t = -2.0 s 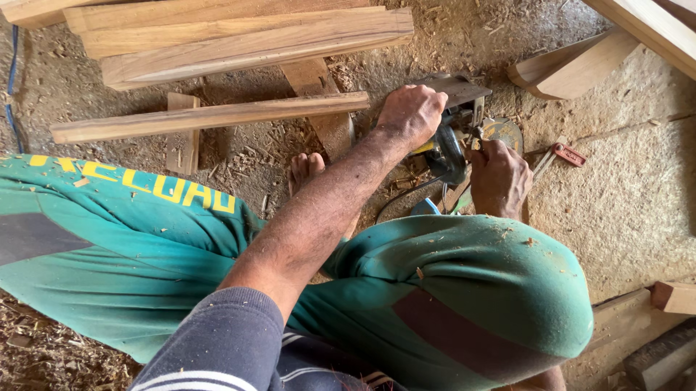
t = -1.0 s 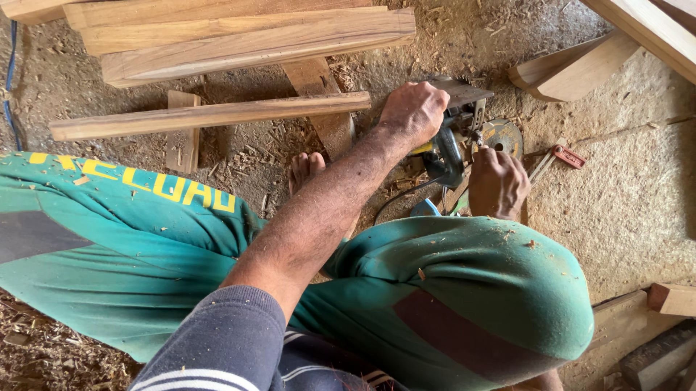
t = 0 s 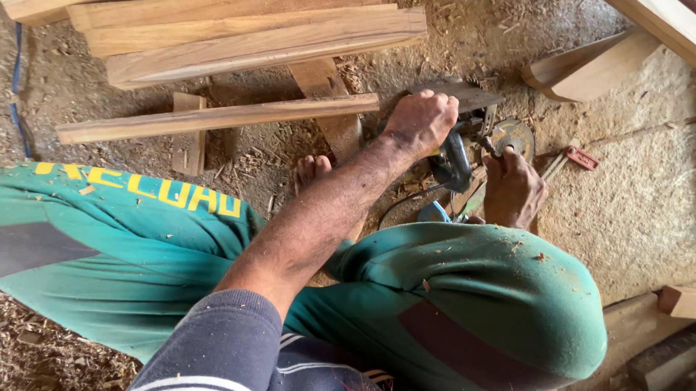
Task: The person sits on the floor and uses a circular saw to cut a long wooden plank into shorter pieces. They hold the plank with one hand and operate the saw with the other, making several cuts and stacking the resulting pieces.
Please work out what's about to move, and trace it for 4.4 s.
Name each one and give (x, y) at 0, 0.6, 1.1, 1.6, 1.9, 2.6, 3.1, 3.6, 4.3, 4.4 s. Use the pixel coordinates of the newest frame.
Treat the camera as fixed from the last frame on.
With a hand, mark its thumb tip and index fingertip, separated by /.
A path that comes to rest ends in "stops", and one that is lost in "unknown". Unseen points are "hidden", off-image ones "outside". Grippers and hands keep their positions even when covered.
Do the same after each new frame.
circular saw: (455, 133) (455, 133) (454, 133) (454, 132) (453, 133) (453, 132) (440, 132) (429, 128) (428, 120) (425, 121)
reddish wooden plank: (220, 117) (220, 117) (220, 117) (220, 117) (220, 117) (220, 117) (220, 117) (220, 117) (234, 110) (235, 109)
left hand: (445, 117)/(440, 109) (445, 115)/(440, 108) (445, 118)/(440, 110) (443, 117)/(439, 111) (442, 118)/(438, 111) (441, 119)/(438, 112) (426, 105)/(428, 101) (387, 103)/(390, 93) (248, 131)/(237, 86) (250, 123)/(239, 85)
right hand: (489, 154)/(501, 162) (491, 141)/(479, 153) (477, 154)/(492, 162) (503, 145)/(491, 161) (496, 149)/(479, 161) (474, 145)/(489, 162) (476, 134)/(477, 155) (475, 138)/(475, 159) (470, 177)/(442, 170) (468, 177)/(440, 171)

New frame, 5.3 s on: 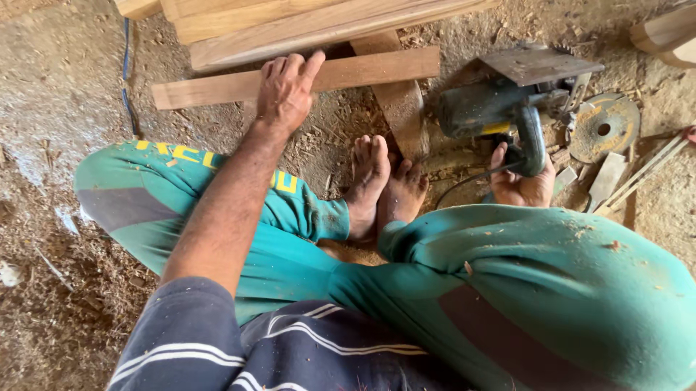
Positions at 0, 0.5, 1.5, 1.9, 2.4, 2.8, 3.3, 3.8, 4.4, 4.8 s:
circular saw: (506, 104) (510, 100) (526, 133) (518, 124) (521, 121) (520, 117) (521, 107) (522, 98) (527, 78) (580, 71)
reddish wooden plank: (296, 78) (290, 83) (314, 92) (311, 93) (311, 92) (314, 93) (314, 93) stops
left hand: (314, 102)/(318, 51) (319, 93)/(326, 58) (362, 106)/(362, 71) (364, 108)/(367, 69) (364, 110)/(367, 70) (366, 110)/(368, 71) (367, 112)/(369, 74) (369, 112)/(370, 75) (379, 114)/(369, 74) (381, 109)/(365, 74)
right hand: (541, 141)/(522, 133) (545, 137)/(523, 138) (555, 145)/(558, 130) (541, 135)/(539, 123) (546, 131)/(547, 116) (543, 126)/(543, 113) (544, 116)/(545, 105) (545, 103)/(549, 92) (552, 79)/(558, 66) (625, 87)/(622, 67)

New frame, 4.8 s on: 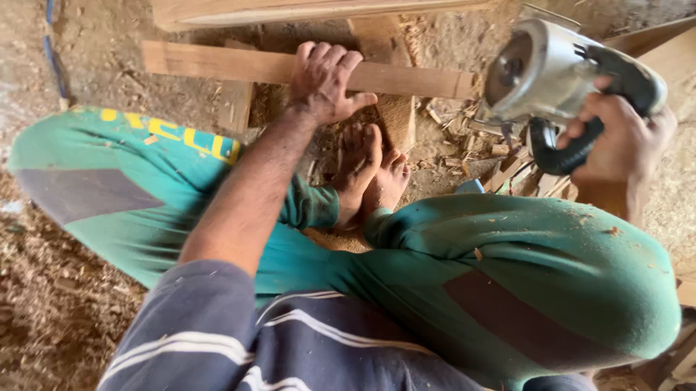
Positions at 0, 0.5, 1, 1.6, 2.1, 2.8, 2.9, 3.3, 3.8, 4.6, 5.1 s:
circular saw: (565, 83) (586, 126) (572, 123) (572, 112) (564, 107) (582, 116) (582, 112) (583, 112) (539, 126) (529, 120) (532, 116)
reddish wooden plank: (310, 71) (302, 95) (313, 68) (313, 65) (313, 65) (325, 19) (242, 10) (311, 71) stops
left hand: (366, 95)/(354, 57) (352, 110)/(350, 89) (368, 86)/(363, 62) (527, 141)/(521, 160) (523, 142)/(511, 159) (317, 38)/outside outside (276, 41)/(269, 52) (359, 88)/(359, 42) (352, 82)/(365, 51) (356, 78)/(368, 49)
right hand: (600, 101)/(600, 84) (621, 159)/(627, 147) (617, 151)/(619, 134) (617, 145)/(615, 131) (611, 141)/(611, 129) (618, 154)/(617, 159) (618, 149)/(615, 154) (619, 138)/(617, 122) (564, 139)/(557, 125) (548, 132)/(545, 122) (550, 129)/(551, 113)

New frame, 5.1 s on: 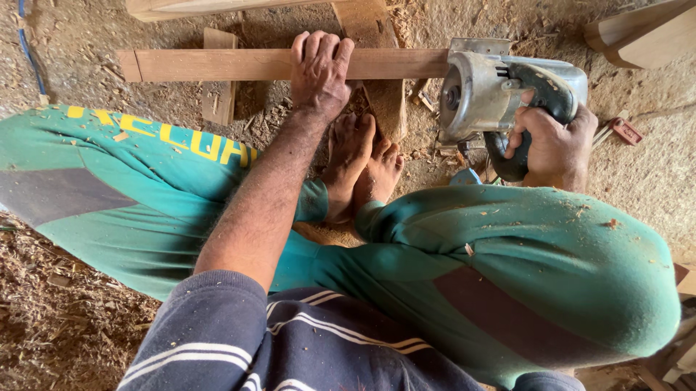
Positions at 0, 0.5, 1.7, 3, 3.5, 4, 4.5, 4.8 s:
circular saw: (507, 100) (511, 90) (542, 45) (562, 99) (548, 91) (517, 92) (538, 98) (543, 95)
reddish wooden plank: (288, 64) (288, 65) (295, 64) (286, 54) (192, 46) stops
pale tapered wooden plank: (223, 5) (223, 5) (223, 5) (223, 5) (223, 5) outside (303, 15) (295, 26)
left hand: (338, 68)/(347, 38) (339, 73)/(349, 40) (360, 85)/(346, 43) (334, 62)/(329, 36) (285, 43)/outside outside (310, 24)/outside (354, 53)/outside
right hand: (525, 113)/(525, 96) (527, 102)/(526, 93) (573, 60)/(576, 44) (592, 121)/(595, 110) (575, 110)/(576, 103) (542, 107)/(544, 100) (568, 121)/(571, 109) (576, 124)/(580, 111)

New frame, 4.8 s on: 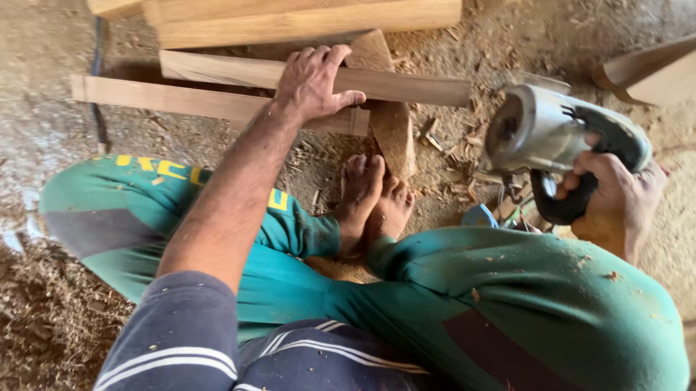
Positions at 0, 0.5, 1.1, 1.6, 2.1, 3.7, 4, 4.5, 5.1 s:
circular saw: (557, 136) (518, 137) (511, 129) (511, 123) (510, 120) (590, 94) (563, 97) (529, 110) (502, 119)
pale tapered wooden plank: (315, 78) (296, 82) (293, 82) (292, 82) (293, 82) hidden (294, 67) (298, 71) (292, 86)
left hand: (369, 100)/(346, 53) (376, 90)/(328, 85) stops
right hand: (594, 165)/(597, 151) (538, 152)/(536, 140) (530, 141)/(528, 130) (531, 137)/(530, 124) (533, 131)/(532, 117) (637, 130)/(640, 117) (603, 123)/(605, 100) (561, 122)/(558, 102) (529, 130)/(524, 110)

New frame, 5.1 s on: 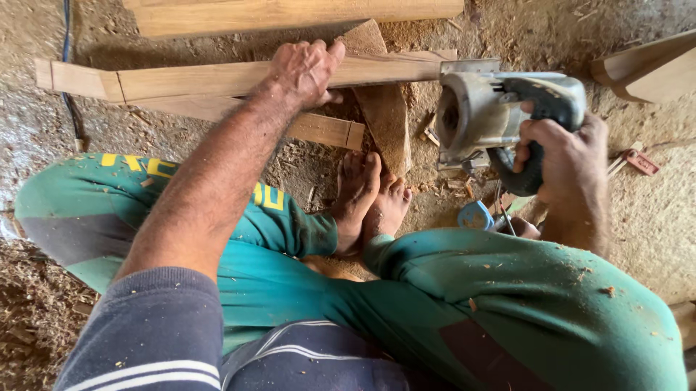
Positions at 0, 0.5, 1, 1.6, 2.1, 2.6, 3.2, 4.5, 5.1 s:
circular saw: (505, 115) (504, 111) (506, 106) (511, 101) (515, 92) (525, 52) (592, 118) (565, 126) (554, 121)
left hand: (329, 94)/(325, 55) (328, 94)/(325, 57) (331, 95)/(328, 56) (334, 96)/(334, 58) (340, 94)/(339, 55) (345, 90)/(343, 53) (313, 98)/(319, 60) (327, 108)/(321, 60) (331, 97)/(324, 62)
right hand: (533, 128)/(528, 106) (527, 119)/(518, 100) (530, 115)/(523, 96) (531, 113)/(529, 99) (539, 95)/(539, 81) (556, 50)/(558, 33) (627, 138)/(632, 122) (599, 147)/(600, 127) (588, 143)/(589, 122)

